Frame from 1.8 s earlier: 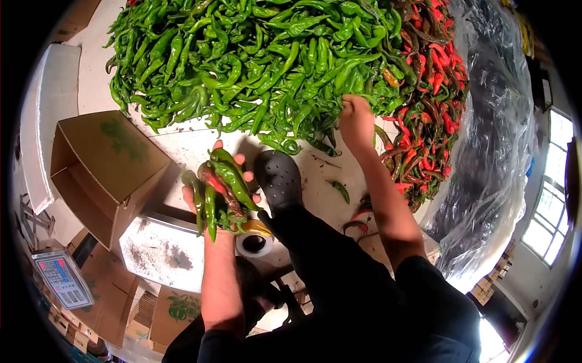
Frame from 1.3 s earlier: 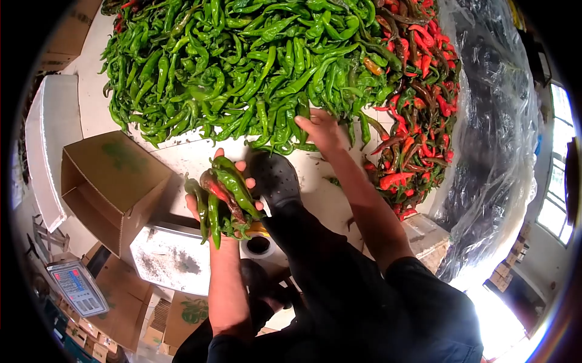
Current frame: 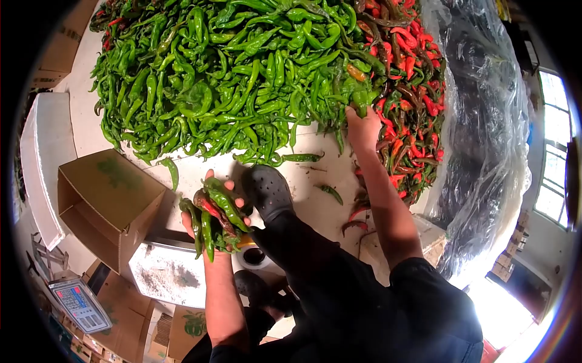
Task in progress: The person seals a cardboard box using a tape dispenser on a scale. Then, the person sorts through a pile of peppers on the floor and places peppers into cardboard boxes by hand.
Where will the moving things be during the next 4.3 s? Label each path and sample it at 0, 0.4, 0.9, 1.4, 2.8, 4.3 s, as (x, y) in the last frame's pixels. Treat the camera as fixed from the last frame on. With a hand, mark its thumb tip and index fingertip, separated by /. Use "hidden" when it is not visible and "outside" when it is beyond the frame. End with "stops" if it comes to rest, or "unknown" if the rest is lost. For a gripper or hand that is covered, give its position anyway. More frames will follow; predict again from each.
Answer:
bunch of green and reddish peppers: (215, 216) (219, 214) (220, 212) (218, 212) (215, 216) (231, 203)
bunch of dark green and orange peppers: (361, 98) (352, 77) (346, 84) (368, 111) (362, 92) (396, 84)
left hand: (179, 213)/(211, 171) (184, 209)/(217, 169) (187, 205)/(218, 168) (185, 205)/(215, 170) (181, 205)/(212, 168) (195, 192)/(228, 158)
right hand: (349, 108)/(352, 108) (327, 87)/(338, 80) (333, 95)/(337, 93) (366, 106)/(359, 103) (365, 107)/(373, 89) (396, 82)/(384, 64)

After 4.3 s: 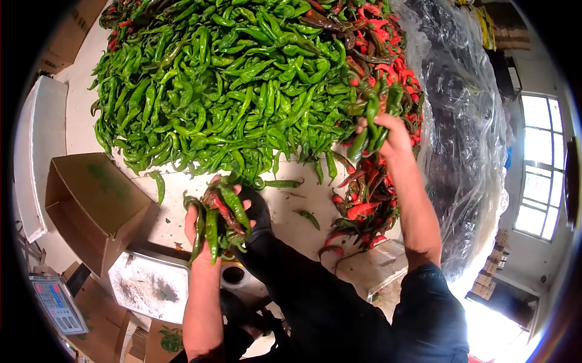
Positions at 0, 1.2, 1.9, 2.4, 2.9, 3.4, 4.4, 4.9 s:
bunch of green and reddish peppers: (219, 219) hidden outside outside outside outside hidden hidden
bunch of dark green and orange peppers: (375, 118) hidden outside outside outside outside hidden hidden

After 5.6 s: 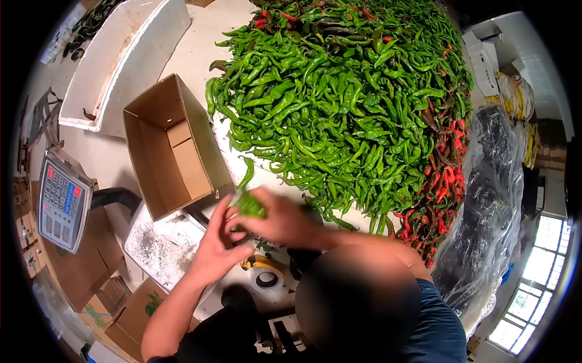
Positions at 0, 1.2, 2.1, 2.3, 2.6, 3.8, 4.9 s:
left hand: (250, 244)/(232, 201) (131, 329)/(129, 324) (323, 121)/(302, 96) (318, 121)/(297, 95) (297, 117)/(280, 122) (309, 141)/(291, 114) (326, 138)/(296, 114)
right hand: (246, 221)/(246, 199) (284, 238)/(285, 227) (356, 92)/(373, 71) (346, 93)/(357, 66) (341, 89)/(359, 71) (316, 126)/(317, 113) (333, 166)/(353, 155)

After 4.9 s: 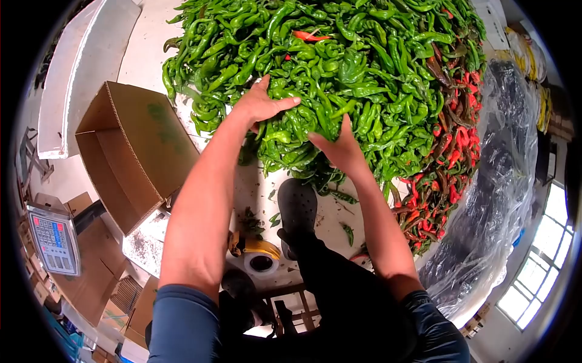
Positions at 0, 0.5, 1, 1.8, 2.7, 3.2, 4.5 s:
bunch of green peppers: (293, 127) (294, 131) (313, 129) (149, 71) (144, 157) stops
left hand: (299, 102)/(263, 77) (305, 105)/(267, 91) (325, 140)/(293, 116) unknown
right hand: (313, 137)/(341, 118) (309, 112)/(326, 106) (328, 145)/(330, 132) (85, 215)/(129, 44) (212, 172)/(212, 168) (288, 187)/(291, 181) unknown

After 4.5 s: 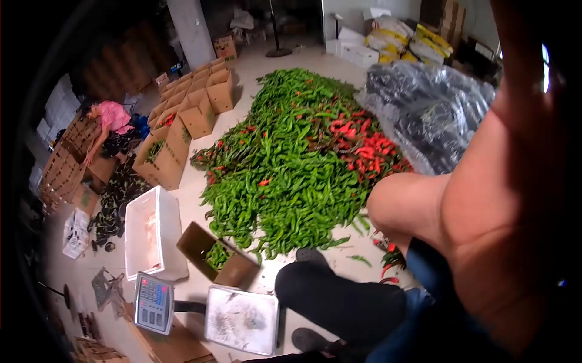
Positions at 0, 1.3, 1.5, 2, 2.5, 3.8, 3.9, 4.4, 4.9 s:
bunch of green peppers: hidden hidden hidden hidden hidden (283, 222) (283, 222) (288, 223) (296, 219)
left hand: (221, 320)/(221, 316) outside outside outside outside (288, 237)/(271, 216) (288, 234)/(270, 216) (291, 227)/(274, 218) (296, 226)/(280, 211)
right hand: (245, 227)/(225, 175) outside outside unknown

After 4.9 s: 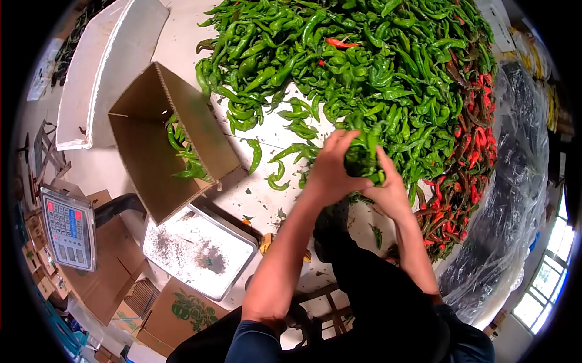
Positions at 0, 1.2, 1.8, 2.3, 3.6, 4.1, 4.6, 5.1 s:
bunch of green peppers: (362, 154) (172, 143) (172, 143) hidden hidden hidden hidden hidden
bunch of green peppers: hidden hidden hidden (327, 165) (320, 149) stops
left hand: (365, 184)/(355, 133) (120, 168)/(119, 156) (307, 200)/(293, 176) (289, 179)/(268, 151) (305, 127)/(278, 110) (323, 117)/(305, 105) (324, 142)/(311, 128) (299, 165)/(276, 142)
right hand: (363, 187)/(373, 145) (158, 90)/(164, 78) (368, 201)/(388, 179) (365, 207)/(388, 184) (330, 177)/(356, 152) (326, 163)/(351, 142) (331, 151)/(338, 139) (327, 183)/(331, 142)

